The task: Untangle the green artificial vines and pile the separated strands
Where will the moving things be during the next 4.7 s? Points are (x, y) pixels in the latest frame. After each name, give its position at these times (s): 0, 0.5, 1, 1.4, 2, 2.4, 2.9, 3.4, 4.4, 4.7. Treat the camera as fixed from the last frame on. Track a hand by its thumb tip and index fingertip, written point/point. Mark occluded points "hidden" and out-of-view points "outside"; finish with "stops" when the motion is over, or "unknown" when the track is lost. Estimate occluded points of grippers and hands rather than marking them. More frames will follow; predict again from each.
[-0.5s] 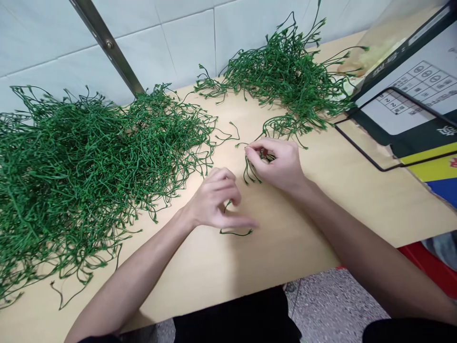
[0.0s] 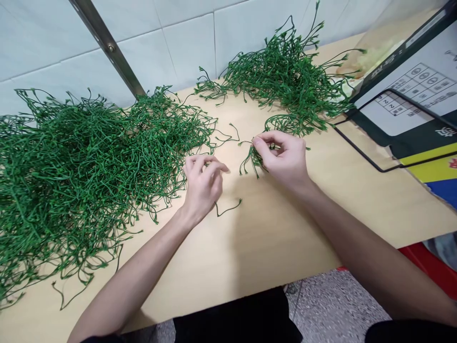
small bunch of green artificial vines: (270, 146) (269, 147) (262, 150) (257, 156) (256, 161) (256, 164) (255, 165) (255, 165) (254, 161) (256, 161)
left hand: (217, 167)/(226, 170) (238, 189)/(229, 195) (231, 172)/(229, 164) (226, 171)/(230, 162) (226, 170)/(233, 172) (237, 180)/(234, 176) (229, 180)/(229, 179) (226, 175)/(233, 170) (225, 174)/(232, 173) (227, 175)/(235, 175)
right hand: (253, 141)/(252, 146) (250, 142)/(251, 148) (244, 151)/(242, 155) (238, 161)/(235, 162) (239, 172)/(234, 169) (237, 174)/(237, 172) (235, 176)/(232, 174) (240, 175)/(234, 175) (235, 172)/(241, 172) (234, 176)/(244, 171)

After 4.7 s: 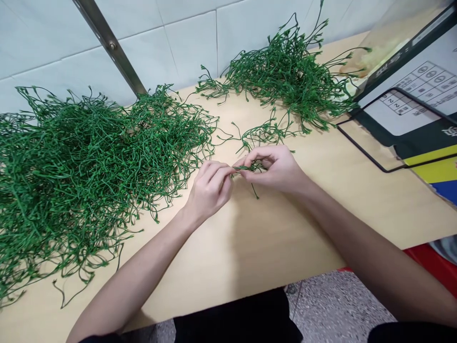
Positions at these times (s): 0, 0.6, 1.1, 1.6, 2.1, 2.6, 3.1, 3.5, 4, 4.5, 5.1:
small bunch of green artificial vines: (258, 160) (260, 159) (262, 158) (260, 161) (261, 161) (262, 162) (261, 163) (261, 162) (269, 155) (267, 158) (265, 160)
left hand: (229, 175)/(237, 174) (230, 178)/(241, 175) (225, 172)/(233, 170) (245, 192)/(253, 179) (236, 188)/(251, 168) (232, 175)/(229, 156) (229, 173)/(229, 166) (231, 174)/(226, 163) (224, 170)/(215, 167) (213, 161)/(218, 152) (231, 173)/(232, 172)
right hand: (236, 175)/(246, 171) (236, 174)/(251, 166) (241, 166)/(243, 167) (241, 169)/(239, 171) (240, 167)/(240, 171) (237, 169)/(238, 171) (238, 174)/(239, 174) (239, 168)/(237, 171) (249, 158)/(243, 161) (239, 159)/(235, 159) (235, 166)/(236, 162)

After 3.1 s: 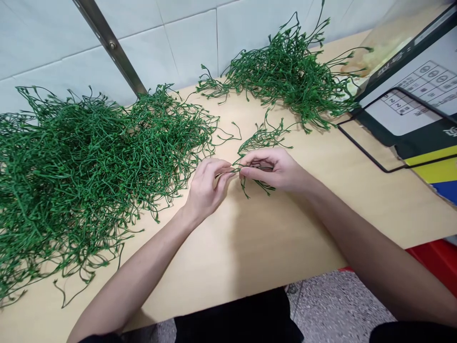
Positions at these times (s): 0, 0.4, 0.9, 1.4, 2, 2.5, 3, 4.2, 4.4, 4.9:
small bunch of green artificial vines: (262, 163) (262, 162) (269, 155) (267, 158) (266, 160) (265, 161) (266, 163) (265, 167) stops
left hand: (230, 173)/(229, 166) (232, 174)/(226, 163) (225, 170)/(216, 166) (214, 161)/(219, 152) (231, 173)/(233, 172) (235, 175)/(239, 169) (229, 171)/(236, 164) (247, 187)/(240, 171) (244, 182)/(236, 168) (234, 177)/(239, 174)
right hand: (239, 174)/(239, 174) (240, 168)/(238, 171) (250, 158)/(244, 161) (240, 159)/(236, 159) (236, 166)/(237, 162) (237, 171)/(241, 160) (239, 169)/(235, 157) (236, 180)/(233, 164) (239, 171)/(233, 161) (236, 171)/(236, 169)

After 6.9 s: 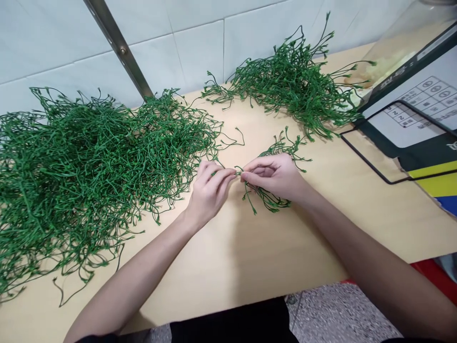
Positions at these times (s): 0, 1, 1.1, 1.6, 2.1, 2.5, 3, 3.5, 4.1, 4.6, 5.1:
left hand: (233, 175)/(238, 173) (229, 174)/(230, 186) (227, 173)/(228, 188) (230, 171)/(231, 184) (232, 171)/(234, 180) (237, 181)/(235, 193) (210, 164)/(212, 163) (235, 184)/(250, 181) (241, 185)/(238, 182) (249, 195)/(250, 179) (234, 174)/(236, 176)
right hand: (238, 179)/(241, 178) (242, 176)/(236, 185) (241, 178)/(233, 184) (244, 176)/(234, 180) (244, 175)/(240, 185) (247, 166)/(245, 173) (245, 166)/(246, 163) (243, 177)/(244, 165) (238, 181)/(242, 170) (236, 182)/(242, 174) (237, 181)/(243, 168)

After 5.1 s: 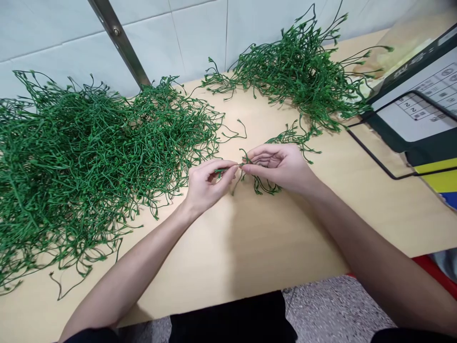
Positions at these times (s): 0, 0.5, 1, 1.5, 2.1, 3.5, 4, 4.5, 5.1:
left hand: (237, 168)/(239, 169) (243, 177)/(248, 174) (242, 174)/(242, 153) (234, 167)/(222, 139) (238, 172)/(231, 160) (234, 169)/(235, 168) (233, 168)/(236, 166) (227, 173)/(240, 154) (237, 171)/(236, 155)
right hand: (240, 174)/(246, 161) (240, 164)/(246, 149) (239, 167)/(245, 152) (238, 172)/(245, 157) (241, 170)/(246, 158) (240, 167)/(251, 159) (238, 180)/(246, 164) (239, 170)/(248, 163) (242, 173)/(247, 167)

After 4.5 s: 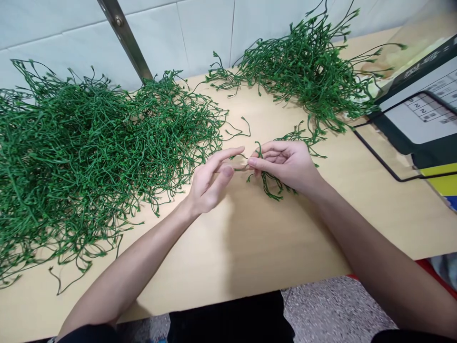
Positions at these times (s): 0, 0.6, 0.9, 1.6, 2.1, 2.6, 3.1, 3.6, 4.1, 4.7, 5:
small bunch of green artificial vines: (276, 166) (277, 167) (276, 166) (279, 165) (277, 164) (276, 165) (277, 160) (274, 163) (268, 161) (269, 167) (269, 166)
left hand: (232, 170)/(245, 152) (241, 169)/(240, 153) (243, 170)/(244, 157) (242, 170)/(248, 165) (245, 172)/(253, 157) (244, 173)/(238, 144) (232, 161)/(238, 161) (234, 163)/(238, 159) (237, 169)/(239, 165) (236, 166)/(237, 163) (241, 176)/(252, 175)
right hand: (243, 168)/(252, 162) (246, 172)/(251, 165) (248, 169)/(248, 158) (251, 164)/(258, 152) (245, 167)/(254, 156) (245, 169)/(253, 158) (248, 163)/(260, 152) (249, 160)/(259, 153) (252, 152)/(262, 150) (244, 176)/(255, 158) (244, 172)/(253, 155)

